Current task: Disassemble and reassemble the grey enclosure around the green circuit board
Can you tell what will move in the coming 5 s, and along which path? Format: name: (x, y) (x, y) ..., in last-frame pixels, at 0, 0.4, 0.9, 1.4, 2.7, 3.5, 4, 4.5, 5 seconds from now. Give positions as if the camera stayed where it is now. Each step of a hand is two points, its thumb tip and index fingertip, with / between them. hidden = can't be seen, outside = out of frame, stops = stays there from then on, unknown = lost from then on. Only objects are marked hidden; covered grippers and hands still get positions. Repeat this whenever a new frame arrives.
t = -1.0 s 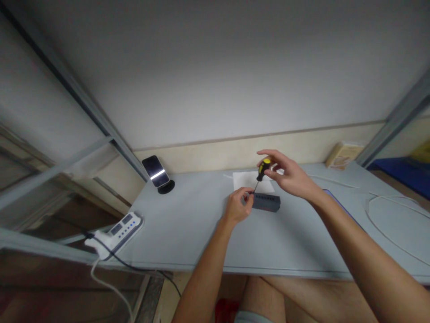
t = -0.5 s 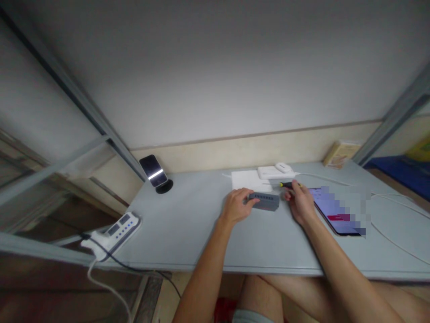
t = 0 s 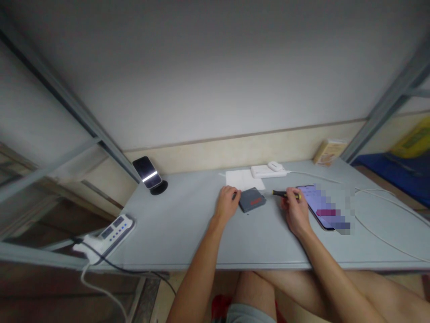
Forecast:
black and yellow screwdriver: (279, 194) (292, 206) (291, 206) (285, 202) (278, 194) (281, 197) (274, 203) (277, 197) (275, 196)
grey enclosure cover with red lettering: (252, 199) (252, 198) (252, 198) (252, 198) (252, 198) (244, 209) (241, 217) (243, 214) (252, 207)
left hand: (240, 191)/(240, 196) (248, 215)/(254, 214) (247, 214)/(252, 216) (247, 214)/(250, 216) (236, 184)/(240, 183) (238, 194)/(244, 196) (247, 196)/(250, 197) (246, 192)/(250, 193) (240, 190)/(243, 188)
right hand: (287, 187)/(289, 190) (299, 194)/(299, 203) (300, 196)/(300, 202) (293, 195)/(290, 199) (279, 197)/(279, 192) (289, 194)/(289, 195) (279, 196)/(279, 198) (283, 196)/(282, 195) (281, 196)/(281, 192)

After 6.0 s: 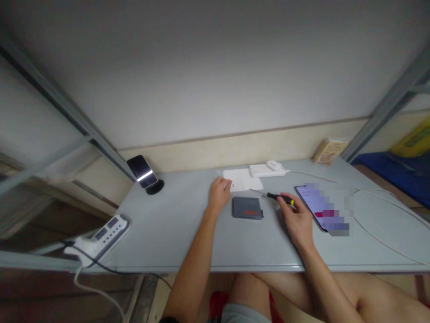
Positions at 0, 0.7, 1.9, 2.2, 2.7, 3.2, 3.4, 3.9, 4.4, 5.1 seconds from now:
black and yellow screwdriver: (273, 196) (270, 195) (271, 218) (280, 223) (275, 221) (276, 224) (279, 221) (277, 223) (291, 215) (260, 182)
grey enclosure cover with red lettering: (247, 207) (247, 207) (254, 205) (264, 202) (263, 203) (263, 201) (264, 201) (263, 201) (277, 204) (278, 202)
left hand: (230, 182)/(233, 183) (232, 184)/(233, 184) (253, 220)/(250, 196) (266, 219)/(264, 194) (254, 217)/(252, 194) (258, 215)/(254, 192) (259, 215)/(257, 193) (259, 215)/(256, 192) (236, 212)/(243, 195) (253, 212)/(253, 190)
right hand: (278, 197)/(279, 193) (276, 198)/(277, 192) (275, 200)/(269, 207) (288, 198)/(283, 209) (283, 198)/(278, 209) (283, 198)/(278, 212) (289, 198)/(283, 210) (284, 199)/(277, 209) (310, 199)/(297, 207) (261, 164)/(259, 177)

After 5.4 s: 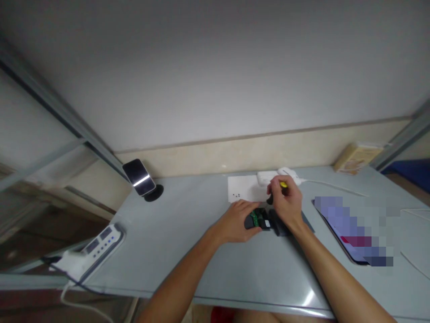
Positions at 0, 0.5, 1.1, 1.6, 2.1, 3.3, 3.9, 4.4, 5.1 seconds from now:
right hand: (272, 180)/(272, 185) (271, 182)/(269, 178) (277, 180)/(275, 179) (273, 181)/(271, 180) (272, 181)/(271, 181) (270, 183)/(266, 180) (280, 183)/(277, 186) (282, 179)/(279, 183) (282, 179)/(279, 181)

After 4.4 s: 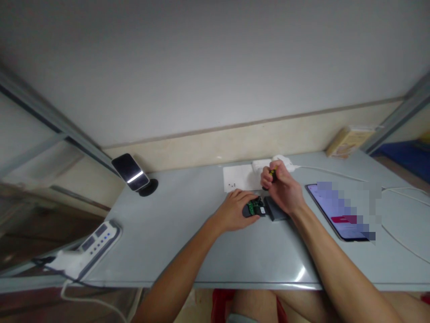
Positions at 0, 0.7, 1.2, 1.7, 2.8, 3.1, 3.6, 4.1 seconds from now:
left hand: (259, 218)/(260, 199) (260, 218)/(261, 198) (260, 218)/(261, 198) (261, 218)/(260, 198) (261, 219)/(260, 198) (261, 217)/(260, 198) (261, 217)/(261, 198) (251, 203)/(253, 203)
right hand: (277, 166)/(274, 170) (276, 167)/(274, 169) (280, 162)/(272, 166) (279, 165)/(271, 168) (288, 159)/(275, 175) (284, 161)/(273, 176) (285, 161)/(274, 176) (297, 156)/(286, 170)

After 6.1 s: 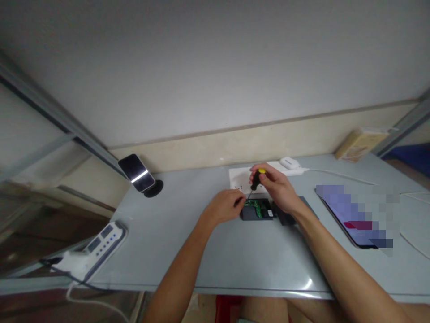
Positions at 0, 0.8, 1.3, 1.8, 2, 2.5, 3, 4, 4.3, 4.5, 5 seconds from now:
right hand: (258, 174)/(253, 172) (268, 163)/(261, 168) (267, 167)/(261, 172) (265, 166)/(264, 170) (265, 167)/(260, 171) (265, 167)/(262, 170) (270, 163)/(263, 167) (266, 168)/(258, 170) (264, 170)/(263, 172) (265, 170)/(260, 177) (267, 169)/(262, 173)

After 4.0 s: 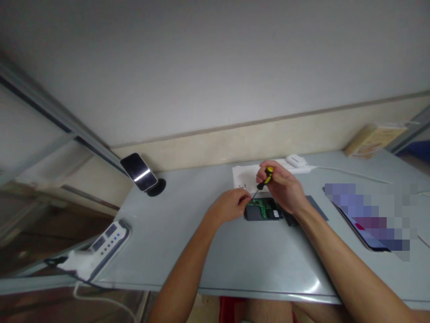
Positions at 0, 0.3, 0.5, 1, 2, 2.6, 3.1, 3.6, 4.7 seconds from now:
right hand: (273, 167)/(264, 169) (270, 169)/(269, 171) (272, 169)/(266, 176) (274, 167)/(268, 172) (275, 164)/(269, 167) (270, 166)/(268, 166) (280, 162)/(275, 168) (280, 161)/(277, 169) (284, 159)/(282, 167)

